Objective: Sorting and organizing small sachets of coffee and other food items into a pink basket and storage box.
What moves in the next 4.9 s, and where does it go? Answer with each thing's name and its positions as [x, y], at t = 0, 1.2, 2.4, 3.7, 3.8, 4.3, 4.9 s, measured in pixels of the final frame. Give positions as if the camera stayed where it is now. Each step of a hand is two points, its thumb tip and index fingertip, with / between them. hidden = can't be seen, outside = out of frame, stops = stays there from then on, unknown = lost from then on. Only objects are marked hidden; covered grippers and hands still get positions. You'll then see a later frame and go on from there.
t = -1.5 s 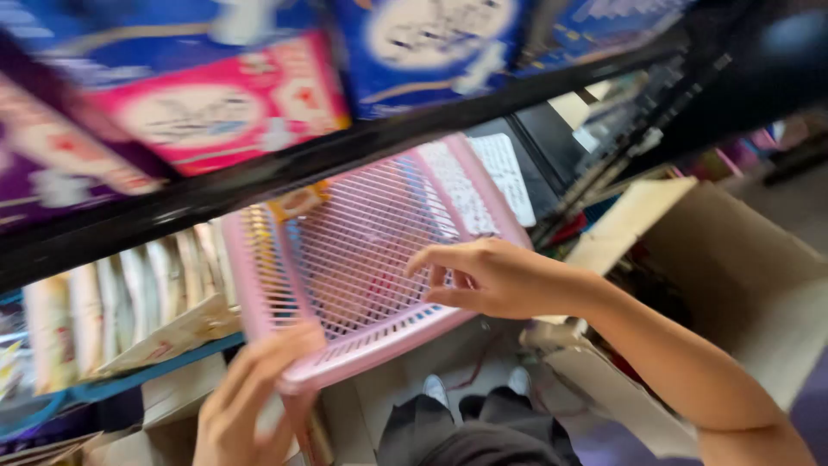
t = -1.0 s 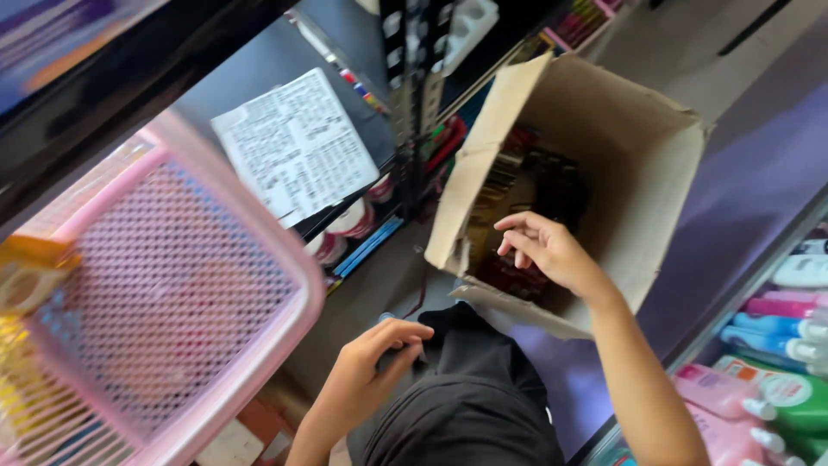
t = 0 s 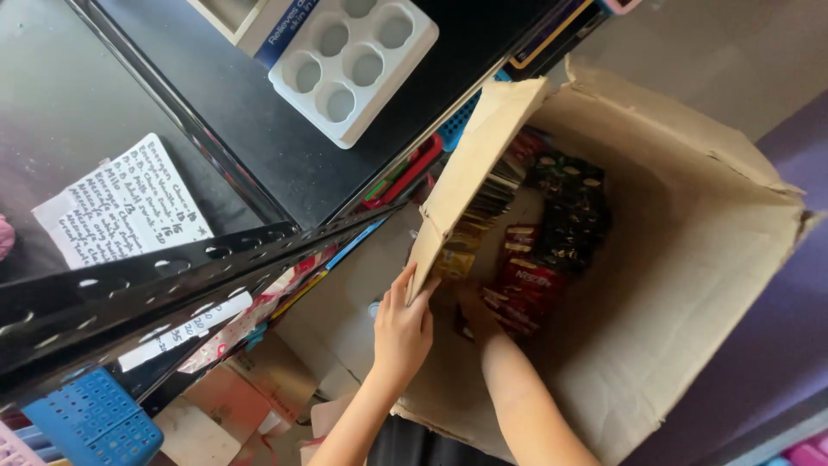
yellow Kopiko coffee sachet: [454, 259] [470, 251] outside outside outside hidden hidden
left hand: [422, 310]/[434, 279] [415, 331]/[427, 304] outside outside outside outside outside
right hand: [455, 259]/[459, 254] [469, 265]/[471, 257] outside outside outside outside outside

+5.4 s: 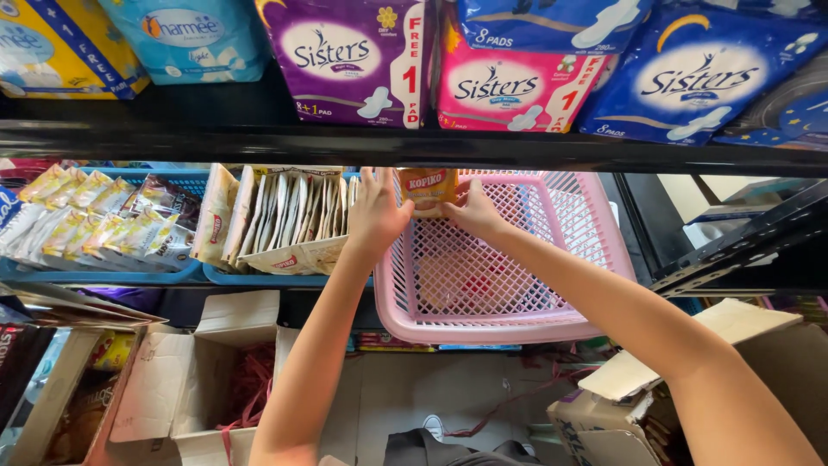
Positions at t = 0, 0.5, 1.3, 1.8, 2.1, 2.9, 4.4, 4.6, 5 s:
yellow Kopiko coffee sachet: [427, 189] [428, 197] [414, 211] stops
yellow Kopiko coffee sachet: hidden hidden hidden hidden hidden [573, 376] [657, 428] [570, 393] [445, 323]
yellow Kopiko coffee sachet: hidden hidden hidden hidden hidden hidden [680, 387] [584, 370] [432, 294]
left hand: [410, 201]/[387, 165] [409, 192]/[401, 179] [621, 417]/[644, 372] [645, 406]/[656, 389] [627, 376]/[646, 360] [625, 363]/[643, 354] [659, 405]/[639, 387] [560, 382]/[545, 371] [439, 296]/[418, 291]
right hand: [441, 202]/[456, 192] [439, 214]/[454, 198] [636, 413]/[627, 377] [663, 415]/[658, 406] [605, 410]/[609, 397] [578, 382]/[590, 380] [675, 409]/[685, 384] [577, 383]/[593, 339] [455, 295]/[462, 272]

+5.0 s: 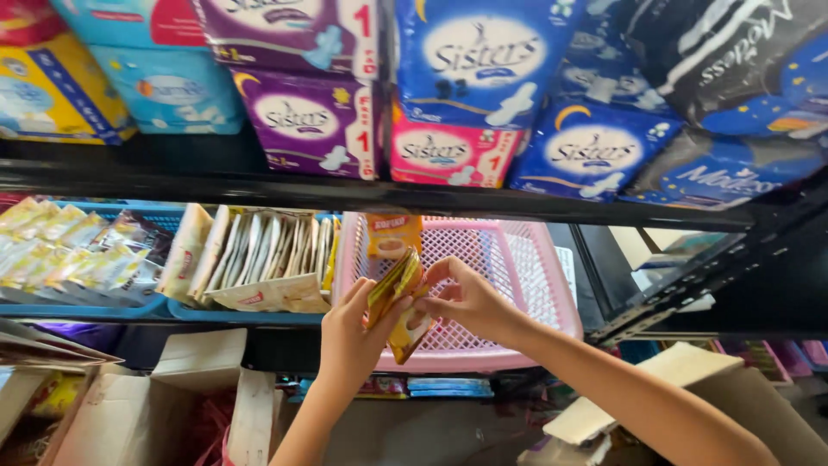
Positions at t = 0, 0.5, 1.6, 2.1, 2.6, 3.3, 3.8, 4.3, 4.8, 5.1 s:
yellow Kopiko coffee sachet: [410, 329] [406, 255] hidden hidden hidden hidden hidden hidden hidden hidden
yellow Kopiko coffee sachet: [392, 287] [335, 279] [403, 256] [404, 251] stops
left hand: [404, 300]/[384, 296] [336, 280]/[334, 266] [377, 246]/[383, 238] [371, 247]/[356, 205] [380, 249]/[372, 209] [390, 273]/[369, 227] outside/[614, 454] [622, 421]/[635, 402] [613, 375]/[633, 369] [612, 374]/[631, 371]
right hand: [420, 302]/[427, 283] [420, 253]/[413, 251] [426, 275]/[426, 260] [406, 276]/[423, 246] [405, 273]/[434, 241] [413, 287]/[435, 252] [608, 433]/[585, 373] [607, 445]/[604, 444] [564, 422]/[560, 423] [547, 429]/[544, 434]

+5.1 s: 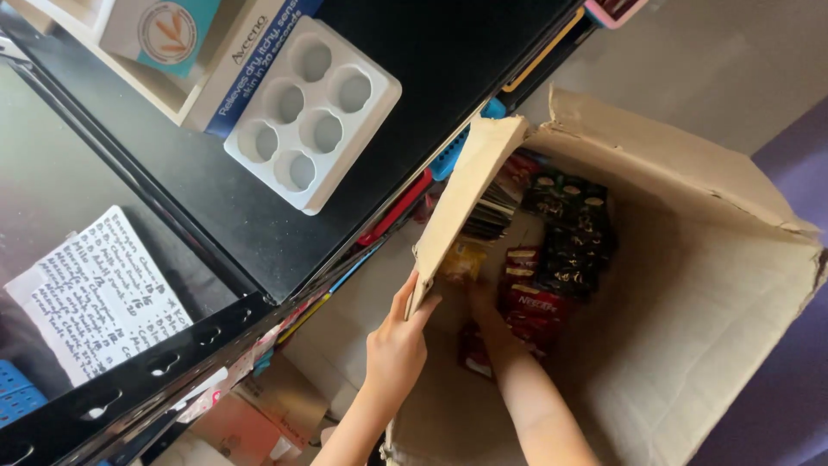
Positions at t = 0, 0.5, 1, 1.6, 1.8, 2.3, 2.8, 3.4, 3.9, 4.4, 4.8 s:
yellow Kopiko coffee sachet: [462, 261] [468, 256] [464, 271] outside outside hidden outside outside hidden hidden hidden
yellow Kopiko coffee sachet: hidden hidden [468, 262] outside outside outside outside outside outside outside outside
left hand: [411, 326]/[434, 299] [402, 327]/[423, 304] [401, 325]/[423, 299] outside outside outside outside outside outside outside unknown
right hand: [466, 275]/[469, 276] [469, 264]/[481, 249] [484, 269]/[489, 265] outside outside unknown

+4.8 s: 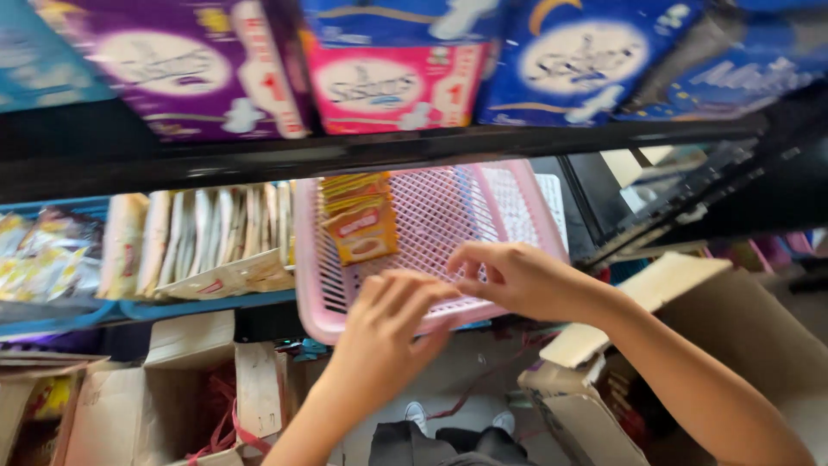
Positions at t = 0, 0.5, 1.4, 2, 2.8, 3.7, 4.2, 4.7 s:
black Kopiko coffee sachet: hidden hidden hidden [569, 330] [620, 384] [469, 229] [425, 251] [398, 243]
black Kopiko coffee sachet: hidden hidden hidden hidden [612, 376] [342, 339] [288, 305] [396, 255]
left hand: [453, 324]/[451, 292] [591, 403]/[589, 390] [584, 302]/[602, 292] [588, 308]/[606, 296] [604, 361]/[600, 354] [322, 341]/[315, 340] [264, 311]/[248, 302] [375, 253]/[368, 244]
right hand: [458, 292]/[454, 274] [641, 361]/[630, 353] [579, 344]/[583, 336] [575, 335]/[576, 333] [649, 375]/[641, 368] [499, 225]/[490, 216] [444, 232]/[435, 230] [405, 239]/[405, 239]

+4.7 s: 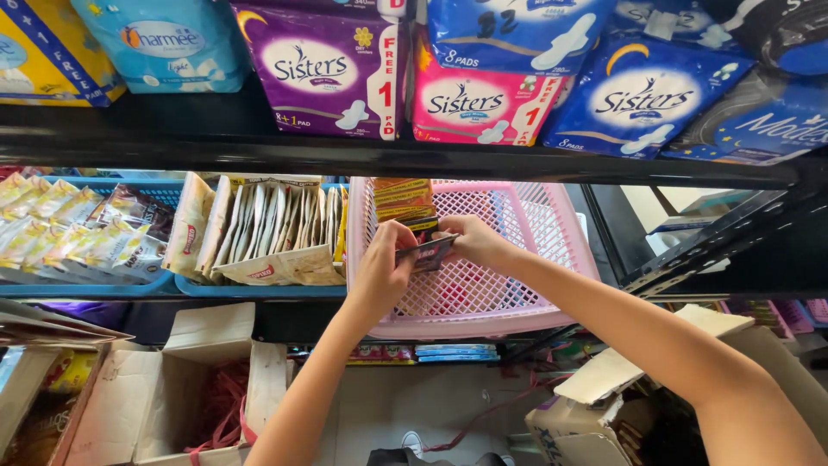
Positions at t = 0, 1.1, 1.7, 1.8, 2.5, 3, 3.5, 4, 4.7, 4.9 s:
black Kopiko coffee sachet: [426, 255] [395, 257] [395, 257] [395, 257] hidden hidden hidden hidden hidden hidden
black Kopiko coffee sachet bunch: hidden hidden hidden hidden hidden [605, 348] [605, 348] [605, 348] [590, 354] [603, 356]
left hand: [410, 248]/[405, 239] [487, 338]/[492, 308] [610, 412]/[615, 402] [614, 401]/[619, 392] [609, 349]/[624, 343] [608, 351]/[620, 344] [607, 351]/[618, 343] [608, 351]/[619, 343] [612, 350]/[622, 344] [615, 351]/[626, 344]
right hand: [434, 243]/[433, 243] [498, 318]/[488, 297] [656, 423]/[648, 415] [640, 426]/[634, 419] [600, 378]/[604, 357] [599, 377]/[601, 355] [593, 376]/[595, 362] [596, 372]/[600, 351] [584, 374]/[584, 368] [596, 373]/[594, 372]

